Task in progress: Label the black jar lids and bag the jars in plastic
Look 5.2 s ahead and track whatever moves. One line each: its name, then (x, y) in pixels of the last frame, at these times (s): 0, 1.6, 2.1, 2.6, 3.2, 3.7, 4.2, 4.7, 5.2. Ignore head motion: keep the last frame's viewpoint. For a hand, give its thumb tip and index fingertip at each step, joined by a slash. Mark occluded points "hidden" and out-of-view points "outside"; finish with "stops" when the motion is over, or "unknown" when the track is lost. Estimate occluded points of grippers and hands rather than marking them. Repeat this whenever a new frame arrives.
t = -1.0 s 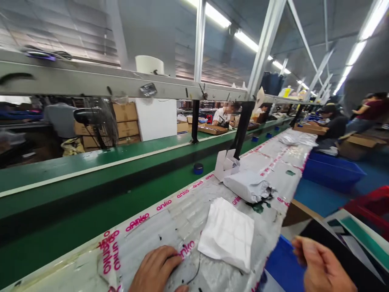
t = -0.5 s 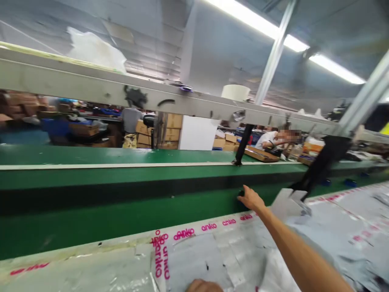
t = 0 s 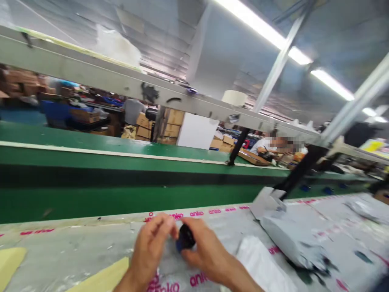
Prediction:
blue jar with black lid: (185, 238) hidden hidden (172, 264) stops
narrow yellow label sheet: (9, 264) (9, 264) (20, 271) (131, 253) (119, 284) outside outside outside outside
left hand: (181, 226)/(182, 239) outside/(105, 282) outside outside/(106, 237) (116, 255)/(111, 264) (113, 261)/(111, 266) (117, 262)/(108, 280) (118, 266)/(114, 279) (114, 267)/(111, 278)

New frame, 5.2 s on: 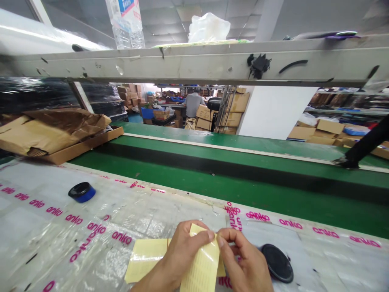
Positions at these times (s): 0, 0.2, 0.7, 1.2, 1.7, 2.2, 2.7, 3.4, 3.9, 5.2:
narrow yellow label sheet: (202, 261) (201, 262) (189, 260) (189, 247) stops
left hand: (214, 234)/(210, 240) (214, 230)/(209, 239) (198, 222)/(193, 202) (270, 288)/(274, 237) (273, 288)/(272, 257) (276, 289)/(268, 255) (280, 291)/(270, 255) (280, 289)/(273, 256) (279, 287)/(272, 257) (269, 281)/(272, 251)
right hand: (218, 237)/(216, 245) (225, 233)/(223, 239) (300, 247)/(285, 243) (320, 282)/(300, 268) outside/(297, 278) outside/(287, 279) outside/(285, 278) outside/(282, 273) outside/(281, 274) (292, 289)/(276, 271)

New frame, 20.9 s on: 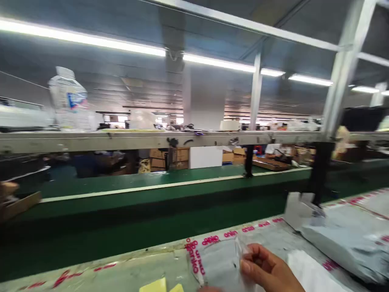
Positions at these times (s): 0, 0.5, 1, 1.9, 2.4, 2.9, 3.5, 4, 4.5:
small clear plastic bag: (243, 261) outside outside outside outside outside outside outside outside

